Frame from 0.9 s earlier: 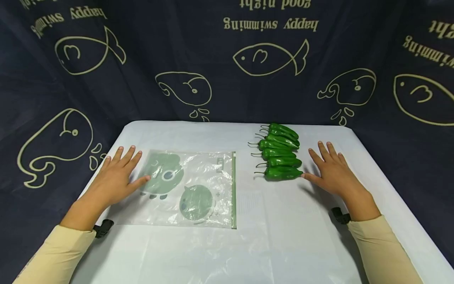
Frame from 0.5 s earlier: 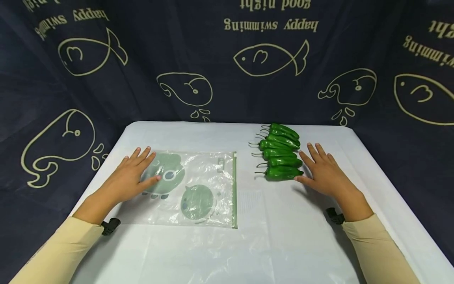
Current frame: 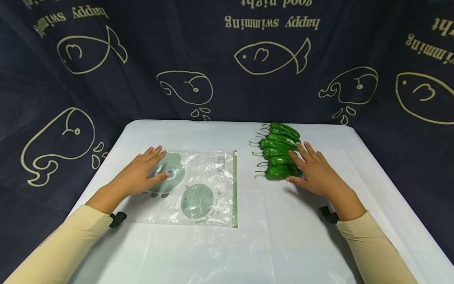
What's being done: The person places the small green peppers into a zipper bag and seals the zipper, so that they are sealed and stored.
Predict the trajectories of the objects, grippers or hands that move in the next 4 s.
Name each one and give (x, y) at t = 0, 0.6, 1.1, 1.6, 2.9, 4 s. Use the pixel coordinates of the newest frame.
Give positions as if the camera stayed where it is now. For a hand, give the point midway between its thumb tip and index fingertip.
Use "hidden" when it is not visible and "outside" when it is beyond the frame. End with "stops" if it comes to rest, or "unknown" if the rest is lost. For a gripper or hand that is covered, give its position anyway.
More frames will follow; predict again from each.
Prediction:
left hand: (167, 164) (181, 162) (203, 171) (222, 181) (244, 180) (232, 180)

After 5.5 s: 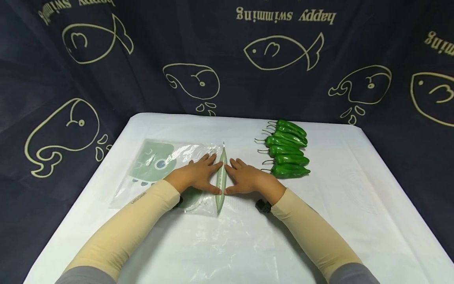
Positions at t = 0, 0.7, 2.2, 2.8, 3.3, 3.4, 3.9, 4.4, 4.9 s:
clear zipper bag with green cartoon print: (175, 175) (175, 175) (178, 171) (180, 170) stops
left hand: (223, 178) (224, 193) (224, 188) (223, 184) (224, 177) (223, 177) (221, 173) (219, 171) (215, 169)

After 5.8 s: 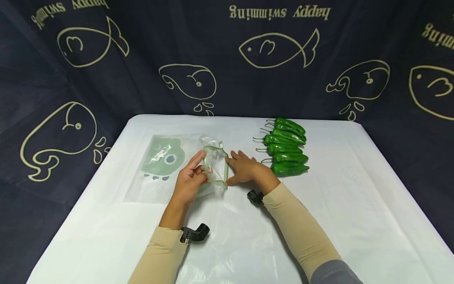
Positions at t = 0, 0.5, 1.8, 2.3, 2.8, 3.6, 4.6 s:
small green pepper: (289, 170) (289, 170) (289, 170) (286, 171) (286, 171) (283, 173) (268, 169)

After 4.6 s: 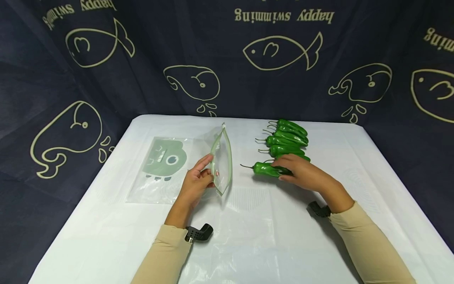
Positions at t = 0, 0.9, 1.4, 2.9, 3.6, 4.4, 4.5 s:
small green pepper: (271, 170) (251, 167) (242, 167) (231, 182) (225, 183) (217, 189) (217, 190)
right hand: (276, 173) (258, 171) (248, 171) (235, 184) (232, 184) (229, 189) (229, 189)

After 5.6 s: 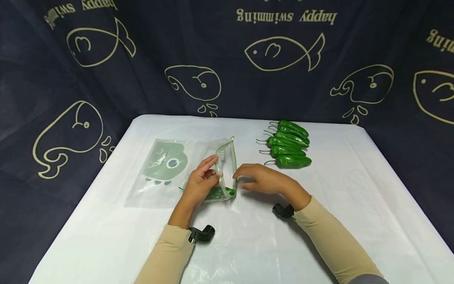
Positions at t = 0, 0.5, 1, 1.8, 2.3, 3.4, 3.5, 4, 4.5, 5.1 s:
small green pepper: (292, 162) (292, 162) (292, 162) (291, 162) (291, 162) (286, 165) (286, 165) (285, 166) (283, 164) (275, 165)
right hand: (238, 184) (260, 173) (285, 169) (298, 165) (297, 165) (292, 167) (291, 167) (291, 168) (288, 167) (280, 168)

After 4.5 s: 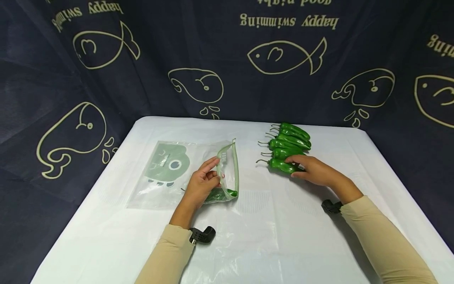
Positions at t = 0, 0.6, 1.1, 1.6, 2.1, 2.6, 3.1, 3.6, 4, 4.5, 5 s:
small green pepper: (285, 166) (277, 167) (268, 168) (257, 174) (245, 180) (236, 181) (229, 183) (228, 183) stops
right hand: (290, 169) (282, 170) (274, 172) (263, 177) (250, 183) (240, 185) (233, 185) stops

